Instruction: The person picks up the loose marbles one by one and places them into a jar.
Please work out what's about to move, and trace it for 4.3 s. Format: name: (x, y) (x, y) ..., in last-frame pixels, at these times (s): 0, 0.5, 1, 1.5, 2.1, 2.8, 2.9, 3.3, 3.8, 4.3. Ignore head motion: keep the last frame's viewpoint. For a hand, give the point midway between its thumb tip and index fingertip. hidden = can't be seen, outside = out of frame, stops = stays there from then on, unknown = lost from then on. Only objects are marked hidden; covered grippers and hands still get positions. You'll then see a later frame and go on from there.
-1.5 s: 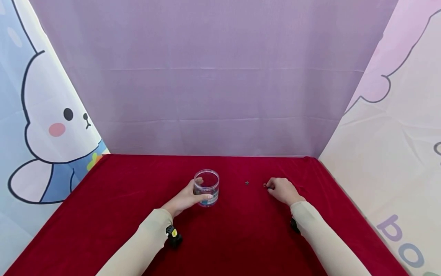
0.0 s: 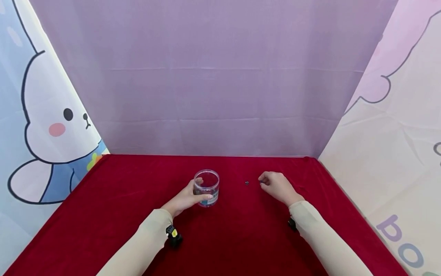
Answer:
blue glass marble: (261, 182) (254, 179) (246, 177) (236, 175) (220, 176) (213, 177) (213, 177) hidden hidden hidden
right hand: (260, 183) (252, 181) (244, 179) (234, 177) (218, 178) (210, 180) (210, 179) (213, 179) (222, 178) (233, 180)

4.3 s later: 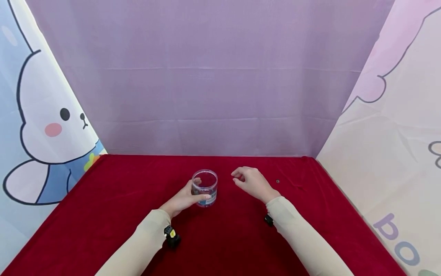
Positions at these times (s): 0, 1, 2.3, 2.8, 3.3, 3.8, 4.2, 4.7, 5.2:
dark glass marble: (245, 182) (245, 182) (245, 181) (246, 181) (246, 181) (246, 180) (245, 180) (241, 180) (237, 178)
right hand: (231, 179) (244, 182) (242, 184) (243, 184) (243, 184) (242, 183) (242, 183) (239, 182) (234, 180)

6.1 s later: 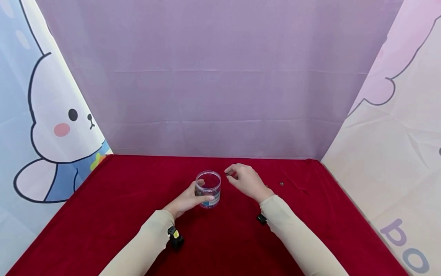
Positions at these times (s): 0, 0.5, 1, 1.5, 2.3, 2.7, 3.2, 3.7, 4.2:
dark glass marble: (227, 174) (219, 175) (215, 177) hidden hidden hidden hidden hidden hidden
right hand: (225, 177) (216, 178) (211, 179) (211, 178) (227, 177) (238, 177) (252, 180) (268, 182) (282, 182)

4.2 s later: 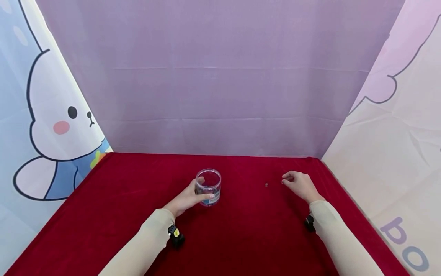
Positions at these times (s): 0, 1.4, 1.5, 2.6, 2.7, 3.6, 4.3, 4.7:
dark glass marble: (282, 182) (282, 182) (282, 182) (282, 180) (282, 179) (269, 174) (250, 171) (241, 170)
right hand: (282, 180) (281, 182) (281, 182) (280, 182) (280, 181) (268, 176) (249, 174) (239, 172)

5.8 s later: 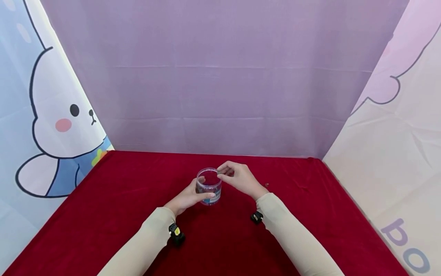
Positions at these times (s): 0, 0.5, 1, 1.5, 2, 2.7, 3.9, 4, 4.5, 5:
right hand: (216, 175) (213, 175) (212, 176) (217, 174) (225, 174) (238, 177) (263, 180) (264, 181) (265, 185) (265, 186)

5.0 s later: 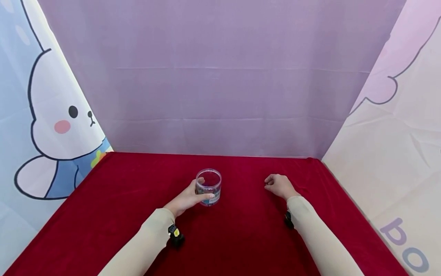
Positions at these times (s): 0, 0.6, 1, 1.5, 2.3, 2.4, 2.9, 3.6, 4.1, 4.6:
amber glass marble: (266, 185) (267, 185) (267, 184) (267, 183) (256, 176) (254, 175) (245, 172) (230, 173) (221, 174) (216, 174)
right hand: (265, 186) (265, 186) (265, 186) (265, 184) (254, 177) (252, 177) (243, 174) (228, 175) (219, 175) (214, 176)

